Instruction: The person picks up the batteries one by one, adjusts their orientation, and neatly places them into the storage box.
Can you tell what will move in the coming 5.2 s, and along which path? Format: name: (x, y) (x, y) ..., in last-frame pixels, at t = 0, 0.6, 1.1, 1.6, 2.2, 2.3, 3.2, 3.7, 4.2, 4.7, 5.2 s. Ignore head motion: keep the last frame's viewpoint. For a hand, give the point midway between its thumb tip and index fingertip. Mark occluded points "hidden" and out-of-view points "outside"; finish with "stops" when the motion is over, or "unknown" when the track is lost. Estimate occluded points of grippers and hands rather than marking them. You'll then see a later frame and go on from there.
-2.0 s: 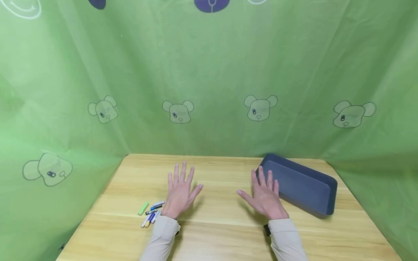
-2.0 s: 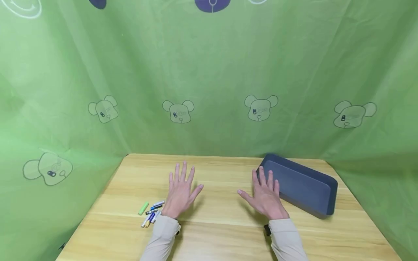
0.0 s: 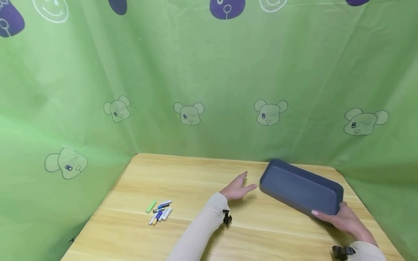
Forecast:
dark gray storage tray: (301, 188) (293, 192) (288, 191) (275, 188) (262, 187) (260, 186) (240, 186) (232, 187) stops
left hand: (260, 177) (272, 182) (273, 186) (261, 184) (249, 185) (247, 185) (229, 187) (221, 188) (217, 188) unknown
right hand: (336, 206) (331, 203) (325, 201) (312, 198) (298, 196) (295, 195) (273, 191) (265, 190) stops

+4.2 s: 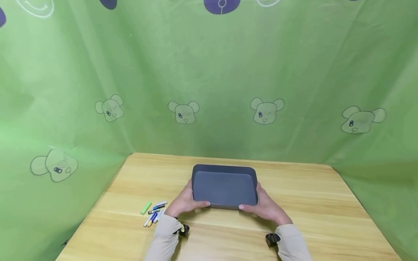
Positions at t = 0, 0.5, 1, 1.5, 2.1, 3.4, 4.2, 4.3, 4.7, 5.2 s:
thick white battery with printed label: (161, 215) hidden hidden hidden hidden (164, 213) (173, 213) (174, 213) (178, 214) (179, 213)

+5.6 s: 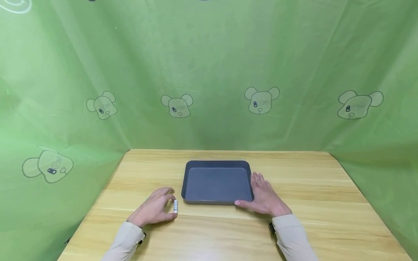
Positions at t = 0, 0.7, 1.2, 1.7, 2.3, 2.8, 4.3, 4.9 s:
thick white battery with printed label: (176, 207) (176, 206) (172, 193) (176, 186) (182, 180) (185, 179) (188, 183) (188, 184)
left hand: (187, 207) (187, 206) (183, 194) (188, 186) (193, 181) (197, 179) (199, 184) (200, 184)

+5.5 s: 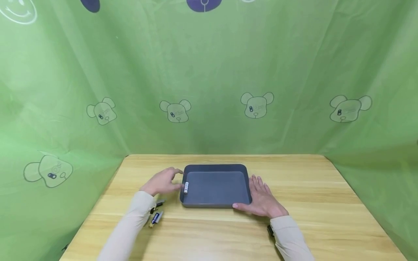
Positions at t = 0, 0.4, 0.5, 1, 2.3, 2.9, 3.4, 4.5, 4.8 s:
black and green battery: hidden (152, 210) (152, 210) (152, 210) hidden hidden hidden (169, 190) (173, 186)
left hand: (194, 178) (182, 181) (180, 183) (170, 191) (164, 209) (163, 210) (164, 210) (181, 191) (185, 187)

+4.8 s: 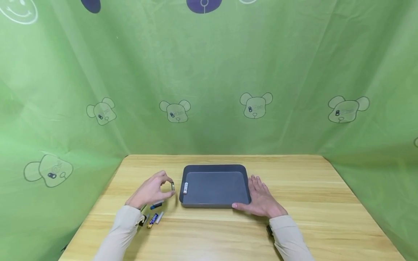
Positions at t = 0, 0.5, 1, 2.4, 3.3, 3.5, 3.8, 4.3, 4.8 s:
black and green battery: (172, 186) (179, 184) (183, 182) (189, 186) stops
left hand: (185, 187) (191, 183) (194, 182) (199, 186) (200, 187) (200, 187) (200, 183) (189, 174) (177, 179)

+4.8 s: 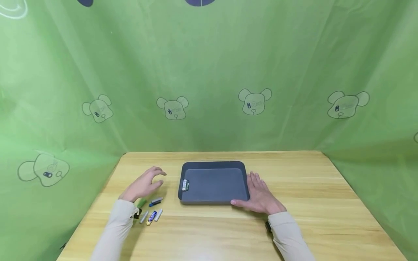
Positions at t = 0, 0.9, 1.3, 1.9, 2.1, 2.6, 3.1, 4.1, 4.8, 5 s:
slim white battery: (157, 199) (157, 199) (158, 200) (159, 201) (160, 201) (159, 202) (159, 201) (165, 187) (175, 173) (177, 172)
blue and black battery: (155, 203) (155, 203) (155, 203) (156, 207) (156, 209) (157, 211) stops
slim grayish white battery: (158, 215) (158, 215) (158, 215) (158, 215) (158, 215) (160, 216) (169, 222) stops
left hand: (175, 177) (165, 195) (167, 198) (169, 199) (169, 200) (171, 202) (172, 201) (177, 189) (187, 174) (189, 173)

